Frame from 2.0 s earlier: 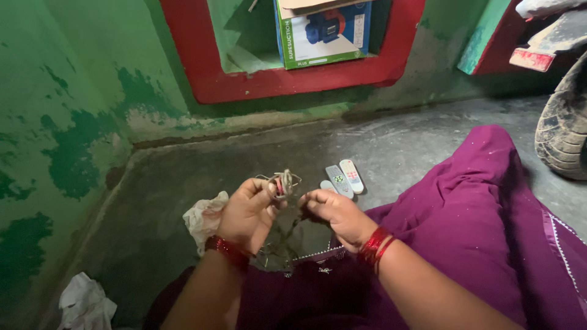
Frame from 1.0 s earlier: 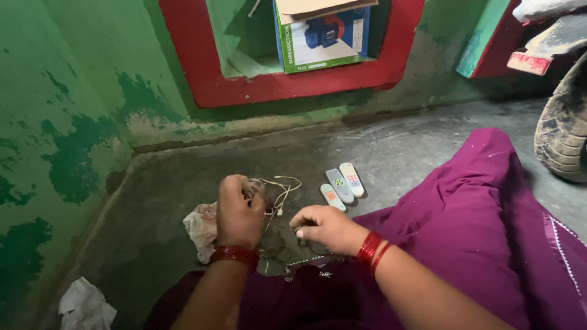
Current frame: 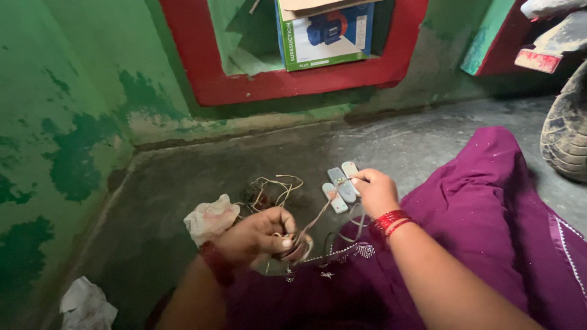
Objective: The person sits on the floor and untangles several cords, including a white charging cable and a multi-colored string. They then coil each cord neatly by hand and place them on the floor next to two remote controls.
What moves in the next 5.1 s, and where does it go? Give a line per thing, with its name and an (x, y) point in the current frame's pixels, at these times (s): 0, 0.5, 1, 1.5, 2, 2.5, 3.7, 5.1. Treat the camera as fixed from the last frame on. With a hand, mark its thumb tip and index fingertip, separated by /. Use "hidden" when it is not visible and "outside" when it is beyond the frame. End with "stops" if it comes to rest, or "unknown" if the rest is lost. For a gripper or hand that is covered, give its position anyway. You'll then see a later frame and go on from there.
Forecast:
grey cable bundle: (295, 246) (253, 168) (296, 205) (322, 192) (290, 173) (276, 200) (322, 197) (312, 187)
left hand: (289, 244)/(291, 234) (259, 167)/(253, 152) (289, 208)/(300, 197) (320, 193)/(320, 171) (292, 179)/(292, 156) (260, 202)/(268, 196) (315, 203)/(328, 184) (317, 203)/(316, 178)
right hand: (354, 181)/(353, 178) (317, 208)/(317, 207) (319, 201)/(319, 202) (333, 208)/(324, 199) (312, 231)/(301, 209) (335, 194)/(334, 198) (330, 192)/(317, 208) (326, 202)/(315, 210)

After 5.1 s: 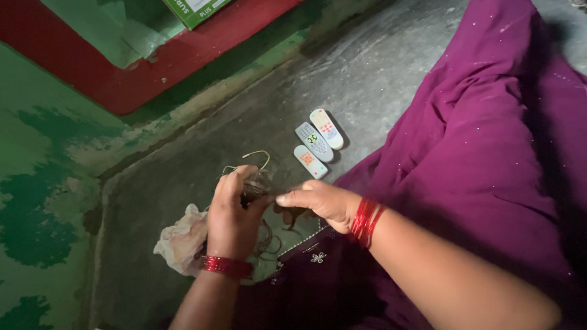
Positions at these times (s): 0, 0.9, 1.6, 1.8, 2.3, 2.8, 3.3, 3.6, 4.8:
grey cable bundle: (257, 184) (265, 187) (272, 199) (281, 180) (260, 182) (273, 200) (263, 187) (260, 183) (302, 161)
left hand: (270, 201)/(255, 172) (267, 190)/(269, 172) (262, 204)/(264, 163) (271, 217)/(269, 159) (275, 194)/(264, 168) (265, 207)/(276, 168) (269, 191)/(265, 171) (271, 194)/(256, 161) (283, 227)/(286, 217)
right hand: (280, 196)/(275, 205) (276, 199)/(262, 191) (274, 184)/(268, 207) (281, 187)/(267, 191) (274, 194)/(273, 191) (278, 188)/(272, 209) (276, 199)/(273, 206) (275, 195)/(276, 214) (301, 175)/(305, 153)

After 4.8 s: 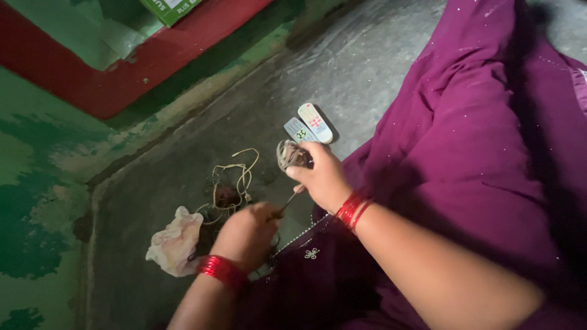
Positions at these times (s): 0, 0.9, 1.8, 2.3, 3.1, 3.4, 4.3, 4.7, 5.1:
grey cable bundle: (292, 156) (284, 155) (273, 157) (283, 161) (265, 193) (264, 193) (259, 198) (267, 177) (282, 175)
left hand: (275, 223)/(277, 213) (246, 215)/(248, 209) (233, 209)/(236, 206) (277, 215)/(273, 194) (256, 198)/(251, 192) (248, 192)/(246, 188) (238, 189)/(241, 197) (252, 198)/(256, 193) (274, 219)/(273, 201)
right hand: (291, 170)/(295, 147) (299, 157)/(283, 161) (291, 160)/(269, 161) (288, 161)/(282, 163) (279, 191)/(271, 195) (282, 186)/(272, 197) (271, 193)/(257, 198) (279, 171)/(270, 181) (283, 172)/(280, 175)

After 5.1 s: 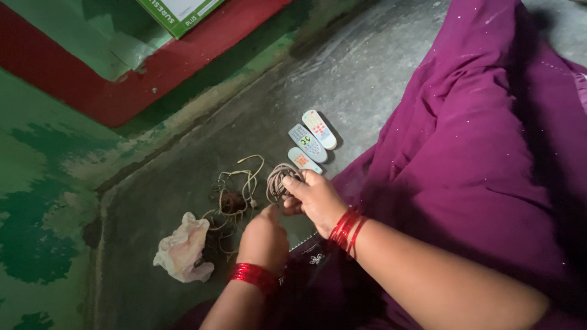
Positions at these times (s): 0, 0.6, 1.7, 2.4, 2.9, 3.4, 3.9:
grey cable bundle: (283, 182) (281, 191) (258, 208) (306, 163) (267, 228) (254, 216) (247, 222)
left hand: (277, 226)/(275, 208) (286, 233)/(291, 221) (248, 206)/(255, 199) (284, 211)/(288, 219) (220, 193)/(221, 188) (229, 194)/(227, 199) (226, 199)/(238, 200)
right hand: (285, 179)/(282, 183) (286, 202)/(291, 189) (282, 202)/(262, 201) (309, 169)/(312, 162) (274, 232)/(264, 227) (275, 205)/(263, 211) (268, 213)/(257, 219)

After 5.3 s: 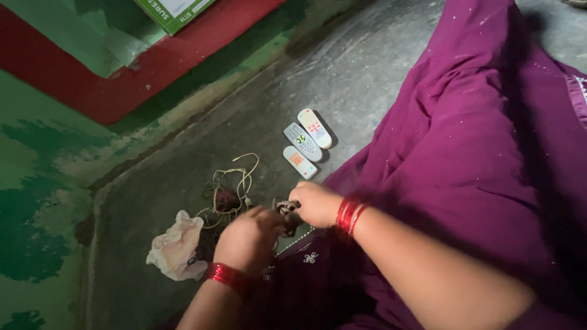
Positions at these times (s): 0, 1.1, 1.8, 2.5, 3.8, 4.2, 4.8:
grey cable bundle: (286, 214) (288, 198) (286, 195) (302, 192) (274, 180) (280, 162) (339, 152)
left hand: (279, 229)/(278, 225) (269, 188)/(276, 181) (279, 201)/(262, 187) (281, 213)/(279, 210) (285, 182)/(273, 175) (288, 163)/(279, 157) (347, 165)/(330, 140)
right hand: (292, 214)/(293, 207) (296, 171)/(284, 188) (283, 183)/(282, 171) (296, 187)/(298, 178) (295, 175)/(289, 179) (319, 163)/(315, 164) (363, 152)/(348, 159)

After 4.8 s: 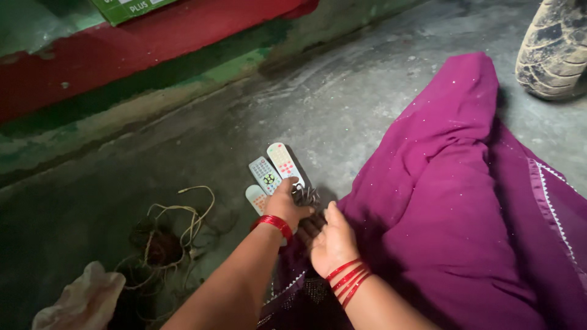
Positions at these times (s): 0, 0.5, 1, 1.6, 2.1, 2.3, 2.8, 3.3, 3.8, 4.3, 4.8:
grey cable bundle: (305, 195) (316, 201) (311, 206) stops
multi-colored twisted cord: hidden hidden hidden hidden (184, 266) (165, 257) (165, 258) (154, 255) outside (214, 272) (115, 276)
left hand: (312, 211)/(297, 179) (273, 225)/(254, 194) (190, 290)/(188, 277) (173, 250)/(172, 238) (119, 232)/(113, 201) outside (118, 279)/(100, 237) (167, 288)/(158, 280) outside (205, 311)/(203, 280) (122, 282)/(139, 291)
right hand: (332, 203)/(313, 206) (321, 200)/(337, 199) (238, 251)/(244, 247) (237, 252)/(234, 249) (210, 288)/(209, 255) (228, 278)/(227, 277) (198, 292)/(222, 287) (144, 280)/(132, 283) (226, 294)/(224, 291) (137, 301)/(138, 281) outside/(179, 303)

